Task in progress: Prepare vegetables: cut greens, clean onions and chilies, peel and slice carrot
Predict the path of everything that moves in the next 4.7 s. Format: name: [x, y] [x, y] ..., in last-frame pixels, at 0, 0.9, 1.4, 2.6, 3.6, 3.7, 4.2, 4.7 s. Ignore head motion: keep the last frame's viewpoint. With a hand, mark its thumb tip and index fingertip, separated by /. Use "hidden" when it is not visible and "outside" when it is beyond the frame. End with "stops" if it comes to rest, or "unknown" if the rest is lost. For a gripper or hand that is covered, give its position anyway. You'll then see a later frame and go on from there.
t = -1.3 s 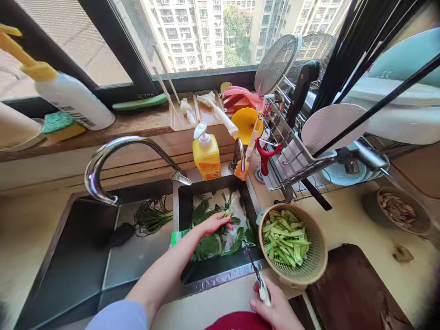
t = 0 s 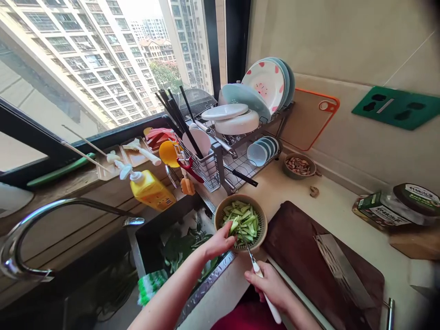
white-handled kitchen shears: [257, 270] [262, 263] [258, 258] [255, 260] [253, 266] [253, 264] [255, 259] [259, 254]
handful of pale green stems: [232, 227] [233, 229] [235, 234] [233, 229] [228, 235] [230, 234] [231, 231] [223, 224]
left hand: [239, 238]/[240, 232] [239, 231]/[238, 234] [241, 232]/[238, 242] [232, 233]/[235, 230] [224, 239]/[227, 238] [223, 239]/[227, 238] [229, 237]/[231, 236] [232, 223]/[230, 222]
right hand: [243, 272]/[253, 276] [248, 263]/[257, 269] [247, 257]/[249, 268] [259, 259]/[252, 282] [243, 274]/[251, 275] [245, 273]/[253, 273] [244, 265]/[253, 267] [250, 261]/[257, 261]

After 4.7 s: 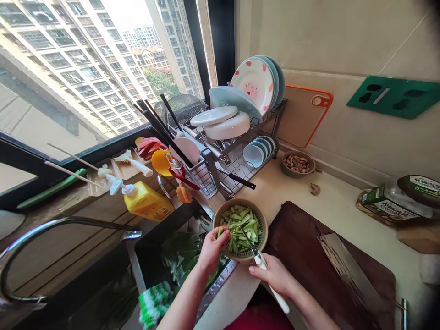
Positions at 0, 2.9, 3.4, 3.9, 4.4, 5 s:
white-handled kitchen shears: [261, 261] [225, 304] [229, 286] [198, 266] [201, 275] [202, 271]
bunch of leafy greens: hidden hidden [185, 252] [182, 269] [178, 268] [180, 275]
right hand: [251, 270]/[259, 270] outside/[230, 322] [223, 308]/[232, 299] [188, 278]/[196, 273] [196, 286]/[199, 283] [197, 281]/[199, 281]

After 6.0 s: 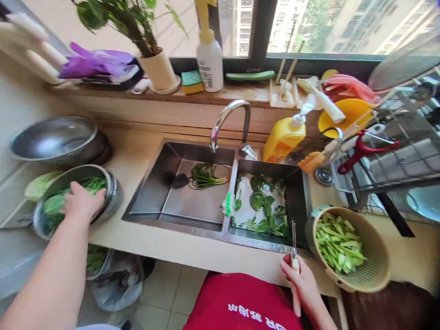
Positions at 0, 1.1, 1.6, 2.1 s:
white-handled kitchen shears: [295, 261] [326, 292] [329, 294] [331, 299]
left hand: [111, 183]/[91, 177] [272, 204]/[272, 209] [279, 221]/[275, 221] [286, 206]/[278, 202]
right hand: [281, 260]/[284, 262] [317, 299]/[312, 286] [321, 299]/[315, 286] [321, 306]/[316, 291]

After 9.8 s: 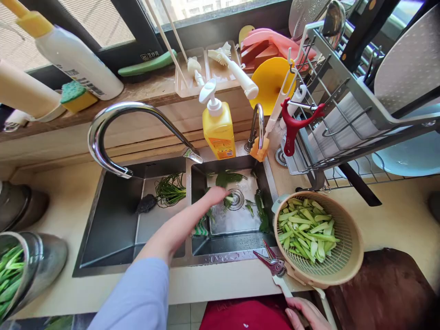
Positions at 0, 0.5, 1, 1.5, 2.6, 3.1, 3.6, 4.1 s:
white-handled kitchen shears: [279, 275] [279, 275] [279, 275] [292, 290] [322, 293] [325, 295] [330, 296] [335, 304]
bunch of greens with stalks: [225, 198] [217, 192] [225, 220] [249, 244] [315, 267] [309, 252] [314, 258] [312, 267]
left hand: [224, 198]/[226, 199] [221, 189]/[221, 189] [237, 213]/[235, 215] [262, 254]/[265, 245] [341, 267]/[326, 266] [346, 250]/[323, 244] [347, 268]/[330, 250] [348, 280]/[334, 264]

